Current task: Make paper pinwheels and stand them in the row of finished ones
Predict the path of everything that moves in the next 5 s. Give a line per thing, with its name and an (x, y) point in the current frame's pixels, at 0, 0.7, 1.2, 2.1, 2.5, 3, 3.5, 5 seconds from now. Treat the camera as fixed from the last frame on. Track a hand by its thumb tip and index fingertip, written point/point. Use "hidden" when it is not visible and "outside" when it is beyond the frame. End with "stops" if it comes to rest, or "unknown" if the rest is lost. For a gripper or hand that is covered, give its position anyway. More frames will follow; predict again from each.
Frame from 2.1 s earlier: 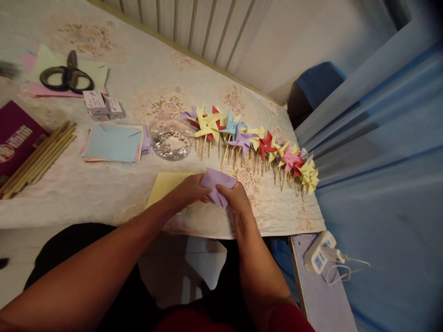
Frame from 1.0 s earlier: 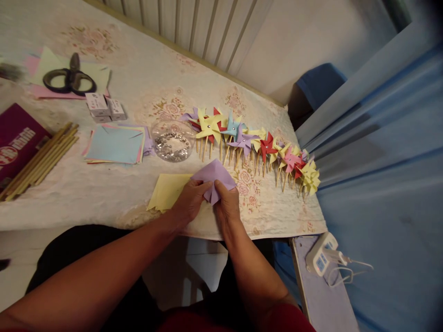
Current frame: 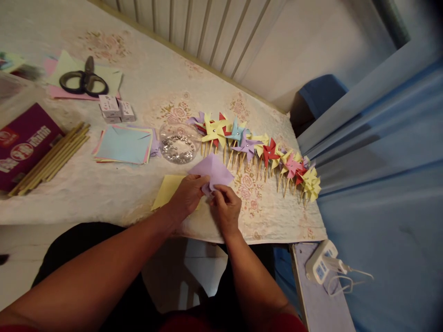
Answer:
purple paper pinwheel: (211, 172) (215, 177) (215, 176) (218, 178) (218, 177) (220, 183) (222, 195) (220, 185)
left hand: (214, 178)/(210, 183) (216, 183)/(214, 185) (217, 183)/(214, 187) (219, 186)/(216, 191) (219, 184)/(214, 191) (219, 188)/(219, 189) (220, 201)/(221, 201) (223, 186)/(222, 189)
right hand: (216, 191)/(212, 188) (218, 185)/(216, 192) (217, 184)/(216, 192) (218, 184)/(217, 193) (218, 184)/(217, 193) (241, 184)/(239, 186) (220, 198)/(219, 193) (221, 186)/(221, 181)

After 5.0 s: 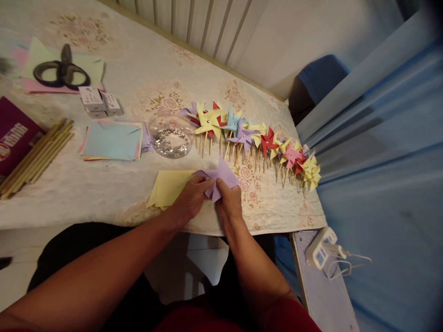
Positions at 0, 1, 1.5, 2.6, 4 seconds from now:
purple paper pinwheel: (217, 179) (208, 168) (213, 172) (218, 173) (219, 188)
left hand: (219, 180)/(218, 183) (207, 169)/(204, 171) (212, 175)/(209, 178) (216, 178)/(212, 184) (217, 191)/(215, 193)
right hand: (217, 179)/(218, 174) (216, 187)/(210, 181) (214, 180)/(213, 185) (216, 178)/(217, 187) (220, 187)/(221, 186)

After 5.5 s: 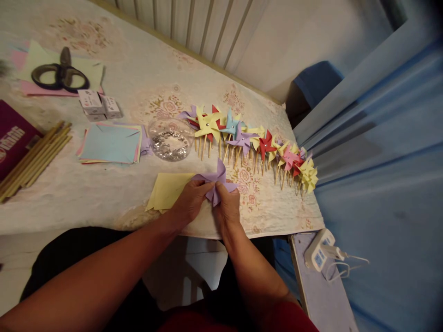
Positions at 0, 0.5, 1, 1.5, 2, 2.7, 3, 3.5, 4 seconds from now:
purple paper pinwheel: (217, 182) (210, 176) (208, 173) (212, 175) (212, 176) (212, 176) (211, 176) (204, 171) (184, 164)
left hand: (218, 184)/(218, 184) (211, 175)/(210, 175) (209, 174)/(206, 179) (213, 179)/(210, 185) (213, 181)/(209, 186) (214, 181)/(210, 186) (213, 179)/(211, 185) (207, 173)/(205, 176) (187, 167)/(187, 168)
right hand: (217, 181)/(218, 183) (235, 183)/(235, 181) (215, 187)/(213, 185) (215, 181)/(216, 189) (215, 181)/(216, 189) (214, 181)/(214, 190) (220, 181)/(220, 186) (225, 189)/(221, 191) (221, 189)/(220, 191)

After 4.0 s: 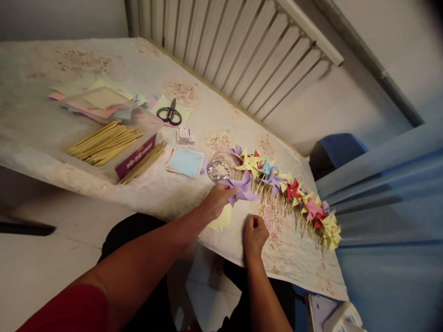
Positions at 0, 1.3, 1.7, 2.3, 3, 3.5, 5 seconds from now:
purple paper pinwheel: (239, 188) (203, 158) (206, 159) (224, 174) (237, 182) (238, 181) (241, 184)
left hand: (242, 191)/(240, 191) (203, 160)/(200, 164) (207, 161)/(204, 164) (227, 177)/(224, 177) (242, 186)/(239, 184) (243, 185)/(239, 183) (246, 188)/(238, 189)

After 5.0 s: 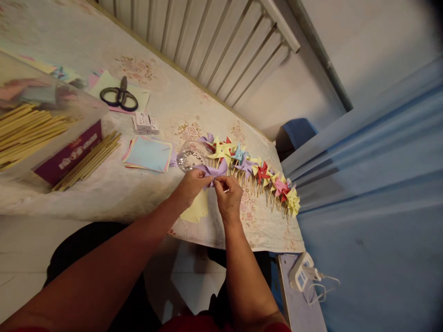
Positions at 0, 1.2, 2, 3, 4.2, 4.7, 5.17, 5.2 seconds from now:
left hand: (219, 178)/(211, 180) (217, 179)/(208, 181) (211, 180)/(204, 184) (210, 178)/(205, 182) (208, 176)/(202, 181) stops

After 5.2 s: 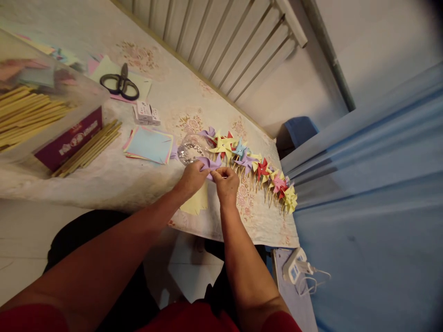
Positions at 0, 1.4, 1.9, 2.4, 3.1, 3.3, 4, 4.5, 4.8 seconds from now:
purple paper pinwheel: (212, 167) (215, 170) (216, 171) (216, 174) (216, 177) (217, 179) (183, 183) (174, 195) (168, 204)
left hand: (209, 170)/(202, 174) (212, 173)/(210, 174) (213, 174)/(212, 174) (217, 178)/(216, 174) (219, 177)/(215, 174) (220, 180)/(216, 176) (186, 182)/(180, 179) (180, 195)/(174, 191) (174, 203)/(171, 194)

